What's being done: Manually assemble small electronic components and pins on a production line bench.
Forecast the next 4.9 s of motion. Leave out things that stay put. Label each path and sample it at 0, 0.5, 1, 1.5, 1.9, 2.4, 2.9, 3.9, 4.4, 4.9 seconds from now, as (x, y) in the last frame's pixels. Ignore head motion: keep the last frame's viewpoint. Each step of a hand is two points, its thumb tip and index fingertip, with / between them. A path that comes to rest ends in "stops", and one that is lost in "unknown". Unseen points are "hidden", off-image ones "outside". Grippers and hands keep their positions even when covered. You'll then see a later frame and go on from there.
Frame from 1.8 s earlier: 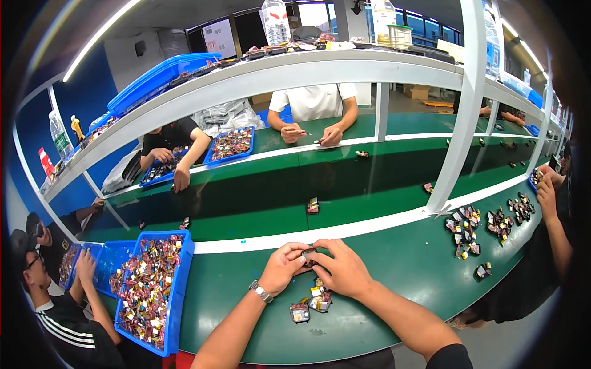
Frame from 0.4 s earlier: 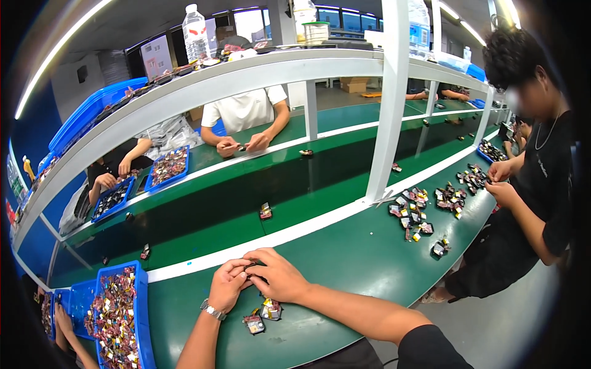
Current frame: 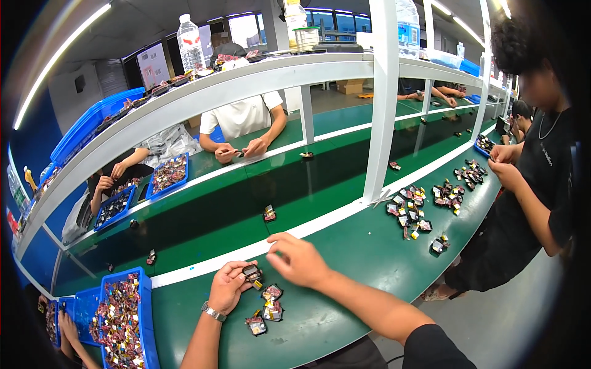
small black electronic module with battery and wires: (252, 273) (260, 274) (240, 278) (212, 265) (215, 266) (231, 261) (228, 260) (242, 258) (221, 267) (217, 270)
right hand: (272, 260)/(274, 255) (389, 235)/(392, 235) (380, 211)/(381, 195) (257, 275)/(254, 266) (257, 277)/(255, 271) (254, 277)/(250, 271) (258, 278)/(251, 272) (255, 279)/(251, 273) (254, 275)/(251, 269) (256, 272)/(252, 268)

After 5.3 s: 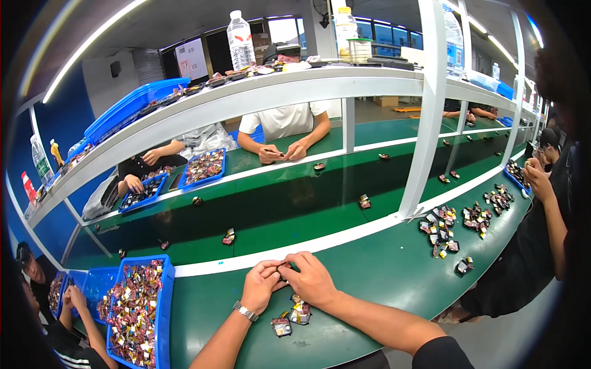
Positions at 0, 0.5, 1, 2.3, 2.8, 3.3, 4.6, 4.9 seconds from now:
small black electronic module with battery and wires: (285, 269) (322, 219) (330, 214) stops
small black electronic module with battery and wires: (364, 202) (364, 202) (374, 197) (279, 278) (284, 274) (284, 276) (289, 275) (289, 275)
left hand: (277, 274)/(279, 264) (271, 271)/(270, 255) (274, 274)/(278, 264) (282, 277)/(286, 263) stops
right hand: (289, 277)/(285, 269) (299, 227)/(300, 218) (365, 204)/(378, 197) (295, 278)/(291, 271) (297, 278)/(293, 273) (295, 280)/(293, 276) (292, 282)/(290, 278) (290, 282)/(287, 276)

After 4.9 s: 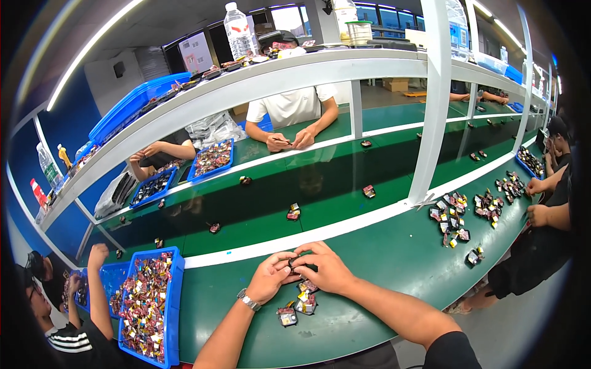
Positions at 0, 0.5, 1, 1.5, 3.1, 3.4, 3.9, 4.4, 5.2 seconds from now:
small black electronic module with battery and wires: (295, 264) (295, 263) (299, 261) (287, 261) (282, 243) (292, 212) (337, 205) stops
small black electronic module with battery and wires: (294, 212) (294, 212) (294, 212) (294, 212) (294, 212) (294, 212) (322, 199) (223, 307) (238, 284)
left hand: (291, 268)/(294, 255) (289, 266)/(292, 255) (287, 266)/(290, 256) (287, 263)/(290, 252) (286, 258)/(285, 243) (288, 262)/(291, 249) (293, 263)/(299, 257) (279, 255)/(295, 255) (295, 268)/(298, 251)
right hand: (298, 270)/(296, 265) (296, 271)/(291, 264) (298, 271)/(293, 265) (297, 268)/(295, 261) (297, 245)/(296, 235) (298, 219)/(301, 204) (336, 205)/(350, 196) (313, 267)/(306, 246) (304, 268)/(301, 264)

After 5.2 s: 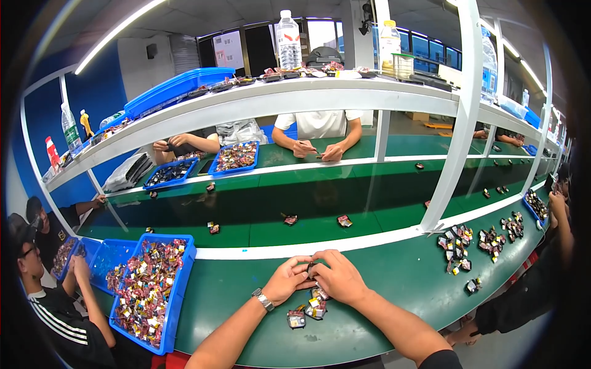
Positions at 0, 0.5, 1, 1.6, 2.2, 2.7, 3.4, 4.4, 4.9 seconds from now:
small black electronic module with battery and wires: (312, 270) (313, 278) (324, 279) (348, 269) (352, 266) (357, 265) (351, 268) (313, 230) (326, 225)
small black electronic module with battery and wires: (290, 220) (290, 220) (290, 220) (290, 220) (290, 220) (290, 220) (290, 220) (290, 220) (345, 211)
left hand: (308, 275)/(313, 259) (309, 278)/(314, 262) (309, 277)/(314, 265) (304, 272)/(309, 264) (303, 271)/(307, 263) (301, 271)/(304, 262) (303, 270)/(307, 261) (291, 257)/(288, 243) (298, 264)/(303, 258)
right hand: (318, 276)/(317, 271) (319, 278)/(317, 274) (318, 281)/(316, 277) (312, 280)/(311, 274) (309, 280)/(306, 272) (309, 279)/(305, 270) (315, 274)/(315, 270) (307, 241)/(310, 230) (340, 219)/(357, 213)

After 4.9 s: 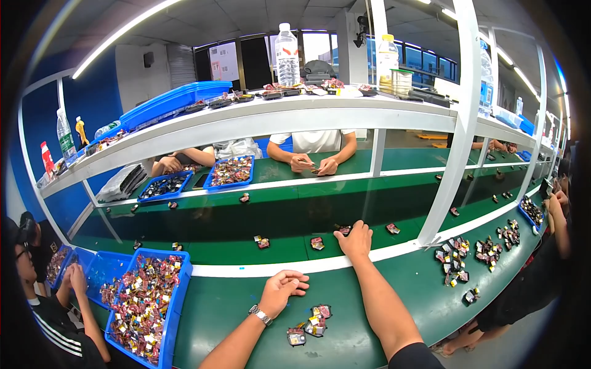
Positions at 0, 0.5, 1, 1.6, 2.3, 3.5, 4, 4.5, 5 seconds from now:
small black electronic module with battery and wires: (344, 231) (328, 258) (311, 302) (312, 295) (314, 293) (319, 286) (319, 286) (318, 289) (316, 290)
left hand: (296, 281)/(300, 275) (289, 275)/(296, 273) (301, 289)/(312, 285) (304, 293)/(311, 281) (305, 293)/(308, 288) (301, 287)/(304, 280) stops
right hand: (337, 235)/(354, 228) (329, 262)/(337, 249) (321, 299)/(312, 287) (318, 298)/(315, 292) (315, 297)/(314, 292) (311, 295)/(306, 288) (311, 295)/(307, 287) (314, 290)/(312, 285) (314, 292)/(312, 287)

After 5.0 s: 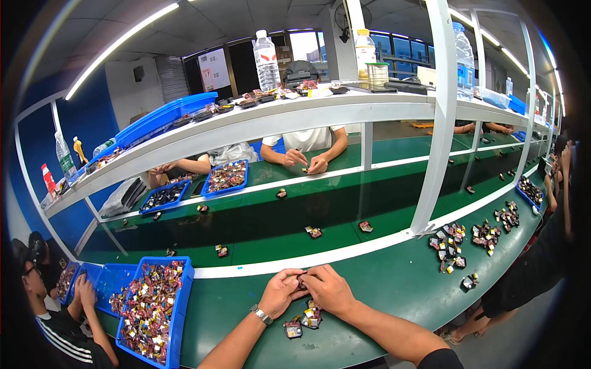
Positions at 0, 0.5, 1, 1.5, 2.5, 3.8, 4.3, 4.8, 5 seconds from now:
small black electronic module with battery and wires: (302, 280) (308, 284) (303, 272) (288, 236) (300, 240) stops
small black electronic module with battery and wires: (314, 232) (314, 232) (314, 232) (314, 232) (289, 297) (290, 285) (296, 288) (302, 282) (304, 281)
left hand: (298, 280)/(301, 273) (300, 281)/(302, 273) (294, 277)/(291, 264) (291, 278)/(291, 268) (293, 276)/(304, 275) (302, 287)/(306, 273) (303, 287)/(307, 278) (299, 283)/(303, 276) (298, 283)/(302, 275)
right hand: (309, 285)/(306, 280) (308, 284)/(306, 279) (303, 272)/(302, 268) (300, 233)/(304, 229) (312, 291)/(303, 271) (309, 287)/(306, 282) (310, 292)/(306, 288) (305, 290)/(302, 284) (304, 289)/(301, 283)

